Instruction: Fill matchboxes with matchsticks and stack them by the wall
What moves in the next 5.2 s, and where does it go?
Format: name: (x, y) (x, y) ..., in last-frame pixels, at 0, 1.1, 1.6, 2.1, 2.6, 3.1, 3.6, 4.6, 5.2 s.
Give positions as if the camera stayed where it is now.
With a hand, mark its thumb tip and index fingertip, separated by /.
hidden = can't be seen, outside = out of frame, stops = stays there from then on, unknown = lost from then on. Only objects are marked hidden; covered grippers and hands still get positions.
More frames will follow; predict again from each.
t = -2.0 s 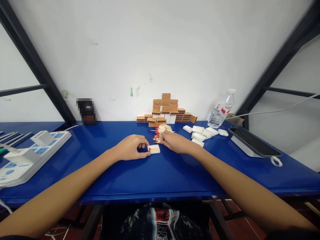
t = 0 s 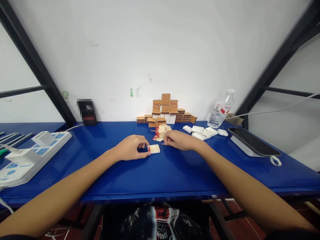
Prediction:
small pinch of red-tipped matchsticks: (159, 140) (158, 141) (154, 145) (154, 146) (154, 146) hidden hidden hidden hidden
small pinch of red-tipped matchsticks: hidden hidden hidden hidden hidden hidden (159, 140) (153, 146) (154, 146)
right hand: (166, 143)/(167, 144) (159, 141)/(161, 142) (155, 144)/(157, 145) (159, 146)/(159, 148) (156, 146)/(158, 148) (156, 142)/(156, 144) (160, 143)/(162, 143) (155, 147)/(156, 147) (155, 145)/(156, 146)

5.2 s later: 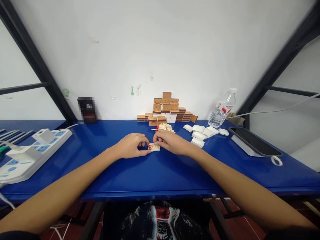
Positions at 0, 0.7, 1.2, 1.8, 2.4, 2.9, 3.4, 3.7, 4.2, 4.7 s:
right hand: (156, 144)/(156, 144) (158, 146)/(161, 146) (159, 139)/(162, 141) (161, 146)/(162, 148) (157, 146)/(158, 147) stops

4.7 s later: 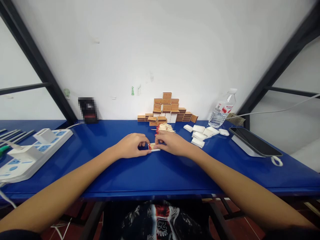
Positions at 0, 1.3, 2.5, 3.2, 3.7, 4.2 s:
small pinch of red-tipped matchsticks: hidden hidden (163, 138) (153, 145) stops
right hand: (155, 147)/(158, 146) (155, 145)/(153, 148) (167, 140)/(170, 142) (155, 146)/(157, 147) (159, 146)/(158, 149) (159, 146)/(158, 148)

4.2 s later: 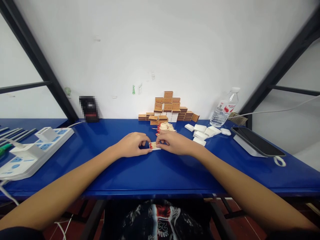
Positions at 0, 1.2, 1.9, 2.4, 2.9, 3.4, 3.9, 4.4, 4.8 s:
white matchbox tray: (155, 146) (155, 147) (156, 146) (156, 145) (156, 146) (156, 146) (156, 145) (161, 138) (160, 138)
orange-brown matchbox sleeve: (183, 108) (183, 108) (183, 108) (183, 107) (188, 103) (153, 127) (150, 128) (148, 136) (148, 137)
left hand: (151, 151)/(151, 146) (152, 151)/(149, 147) (152, 150)/(152, 146) (152, 150)/(152, 146) (153, 150)/(153, 137) (149, 136)/(148, 128) (148, 135)/(146, 131) (145, 141)/(147, 134) (146, 143)/(148, 136)
right hand: (160, 145)/(159, 147) (162, 146)/(156, 149) (195, 113)/(193, 114) (185, 107)/(188, 109) (190, 99)/(193, 102) (155, 125)/(159, 130) (157, 149)/(158, 141) (165, 143)/(161, 136) (164, 144)/(160, 137)

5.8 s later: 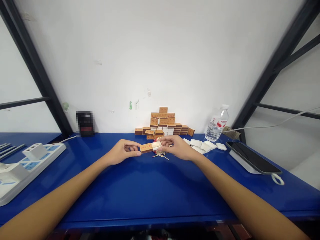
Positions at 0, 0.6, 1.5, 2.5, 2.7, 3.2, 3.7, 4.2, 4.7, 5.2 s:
orange-brown matchbox sleeve: (146, 148) (145, 142) (142, 136) (139, 128) stops
white matchbox tray: (187, 141) (187, 141) (187, 141) (187, 141) (187, 141) (182, 139) (156, 167) stops
left hand: (142, 154)/(144, 148) (141, 149)/(142, 142) (139, 140)/(139, 136) (136, 131)/(134, 133) (138, 148)/(138, 149) (142, 157)/(141, 156) (151, 174)/(150, 162) (152, 171)/(151, 164) stops
right hand: (157, 150)/(156, 144) (155, 147)/(154, 139) (150, 151)/(152, 134) (168, 143)/(169, 146) (187, 136)/(188, 137) (183, 140)/(183, 141) (155, 162)/(158, 163) (160, 149)/(161, 147) (161, 149)/(163, 147) (162, 150)/(164, 148)

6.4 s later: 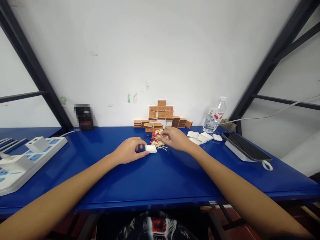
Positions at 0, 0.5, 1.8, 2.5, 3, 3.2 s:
bunch of red-tipped matchsticks: (159, 137) (152, 145) (153, 151) (150, 152) (152, 152) (153, 153)
right hand: (159, 137)/(163, 140) (151, 149)/(156, 150) (154, 150)/(155, 151) (152, 153)/(152, 153) (160, 140)/(162, 142) (163, 145)/(167, 145)

